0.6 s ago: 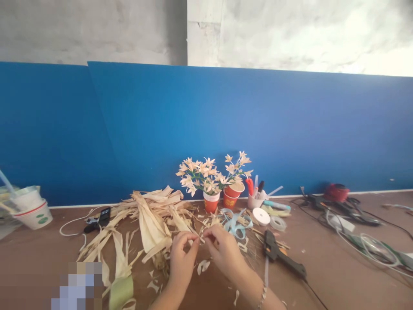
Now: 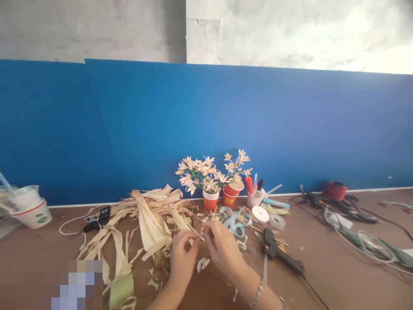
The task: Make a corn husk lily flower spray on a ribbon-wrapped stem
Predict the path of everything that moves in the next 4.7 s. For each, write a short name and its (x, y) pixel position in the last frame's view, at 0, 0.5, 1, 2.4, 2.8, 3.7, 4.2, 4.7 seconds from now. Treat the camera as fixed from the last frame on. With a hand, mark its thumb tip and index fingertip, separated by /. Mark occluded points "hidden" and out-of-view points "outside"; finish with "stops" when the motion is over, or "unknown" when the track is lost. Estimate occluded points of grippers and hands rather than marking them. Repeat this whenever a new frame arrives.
right hand: (209, 234)/(203, 229) (209, 234)/(202, 229) (210, 236)/(202, 229) (210, 236)/(205, 236) (209, 237)/(204, 239) (209, 234)/(217, 246) (208, 233)/(217, 245) (208, 229)/(211, 243)

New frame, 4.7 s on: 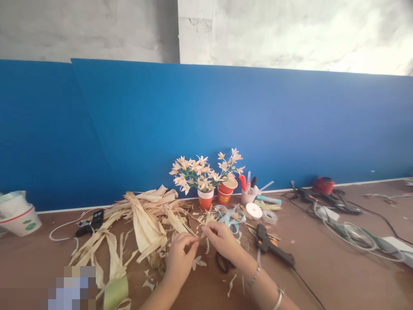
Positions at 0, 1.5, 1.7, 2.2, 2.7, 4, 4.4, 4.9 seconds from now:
black hot glue gun: (267, 243) (207, 246) (206, 246) (206, 247) (206, 246) (206, 246) (206, 246) (212, 240)
small corn husk flower on a thin stem: (199, 235) (190, 230) (190, 231) (190, 230) (190, 229) (190, 230) (190, 230) (194, 231)
left hand: (197, 241)/(199, 243) (187, 231)/(189, 235) (187, 231)/(189, 236) (188, 232)/(190, 237) (188, 232)/(190, 237) (188, 232)/(190, 237) (188, 231)/(190, 235) (190, 234)/(192, 236)
right hand: (203, 227)/(206, 240) (209, 252)/(212, 254) (209, 251)/(211, 253) (209, 253)/(211, 254) (209, 253)/(211, 254) (208, 252)/(210, 254) (210, 252)/(210, 253) (214, 245)/(216, 244)

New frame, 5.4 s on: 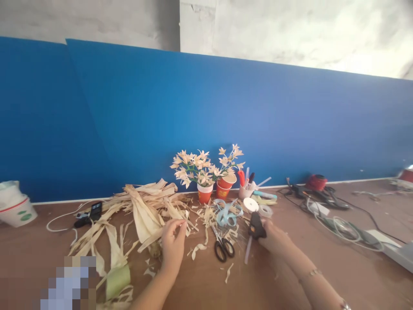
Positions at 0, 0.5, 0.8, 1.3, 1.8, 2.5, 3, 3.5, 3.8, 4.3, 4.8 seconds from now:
small corn husk flower on a thin stem: (187, 218) (188, 218) (188, 219) (193, 221) (194, 223) (193, 222) (195, 228) stops
left hand: (184, 223)/(186, 224) (185, 223)/(187, 225) (186, 223)/(189, 226) (192, 227)/(193, 228) (194, 227)/(196, 230) (192, 227)/(194, 230) (192, 231)/(194, 236) (190, 228)/(192, 233) (190, 229)/(192, 233) (190, 231)/(193, 234) (191, 232)/(194, 235)
right hand: (261, 236)/(257, 226) (205, 249)/(195, 245) (199, 238)/(195, 231) (200, 229)/(201, 224) (199, 224)/(199, 226) (196, 225)/(195, 228) (200, 231)/(200, 234) (200, 225)/(199, 230) (204, 223)/(201, 228) stops

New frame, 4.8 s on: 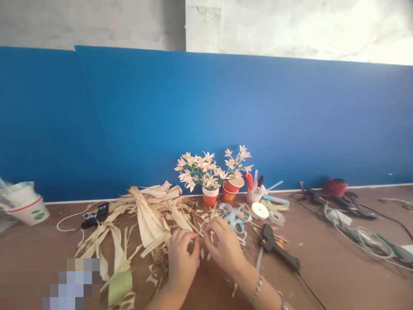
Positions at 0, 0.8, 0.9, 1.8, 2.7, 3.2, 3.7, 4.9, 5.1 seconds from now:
left hand: (196, 238)/(199, 241) (197, 239)/(200, 241) (199, 237)/(201, 240) (200, 239)/(200, 232) (197, 238)/(199, 241) stops
right hand: (209, 233)/(206, 235) (208, 234)/(208, 236) (207, 232)/(207, 231) (208, 227)/(208, 232) (205, 230)/(204, 235) (201, 237)/(206, 244) (203, 235)/(205, 238) (203, 234)/(206, 239) (202, 234)/(206, 241)

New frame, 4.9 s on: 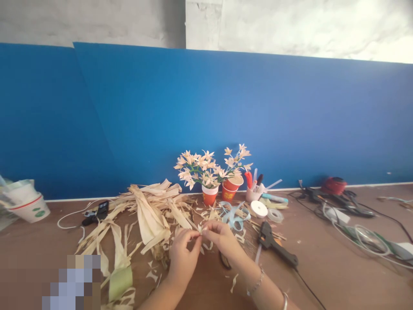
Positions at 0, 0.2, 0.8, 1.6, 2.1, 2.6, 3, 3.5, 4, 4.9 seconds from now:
black hot glue gun: (272, 241) (272, 241) (272, 241) (272, 241) (272, 241) (272, 241) (272, 241) (270, 222) (211, 243) (211, 244)
left hand: (198, 236)/(201, 239) (197, 235)/(200, 240) (196, 236)/(198, 245) (199, 236)/(200, 242) (200, 235)/(203, 235) (199, 235)/(202, 240) (198, 233)/(200, 238) (196, 231)/(198, 233) (191, 229)/(193, 233) (192, 231)/(195, 236)
right hand: (202, 232)/(205, 236) (201, 232)/(205, 239) (201, 234)/(203, 235) (201, 231)/(204, 233) (205, 228)/(206, 230) (204, 225)/(205, 234) (259, 230)/(258, 231) (269, 228)/(270, 224) (209, 244)/(212, 247) (212, 249)/(213, 250)

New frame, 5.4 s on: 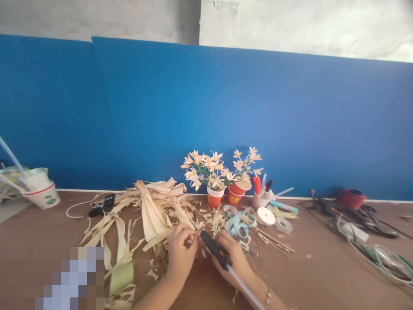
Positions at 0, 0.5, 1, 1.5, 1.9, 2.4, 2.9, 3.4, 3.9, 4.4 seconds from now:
black hot glue gun: (216, 250) (216, 251) (216, 251) (217, 251) (216, 251) (216, 251) (216, 251) (217, 250) (219, 253) (277, 244)
small corn husk flower on a thin stem: (199, 229) (199, 230) (200, 230) (200, 230) (199, 230) (199, 230) (199, 230) (199, 230) (200, 230) (191, 224)
left hand: (195, 233)/(199, 237) (195, 234)/(199, 238) (195, 234)/(198, 238) (195, 234)/(198, 238) (195, 234)/(198, 238) (195, 234)/(199, 238) (194, 234)/(198, 237) (195, 233)/(198, 237) (195, 233)/(198, 237) (191, 227)/(191, 230)
right hand: (215, 252)/(215, 255) (215, 254)/(215, 255) (216, 255)/(215, 255) (217, 255)/(215, 256) (215, 254)/(216, 256) (216, 254)/(215, 256) (214, 253)/(217, 257) (213, 252)/(216, 255) (215, 256)/(218, 256) (285, 255)/(281, 244)

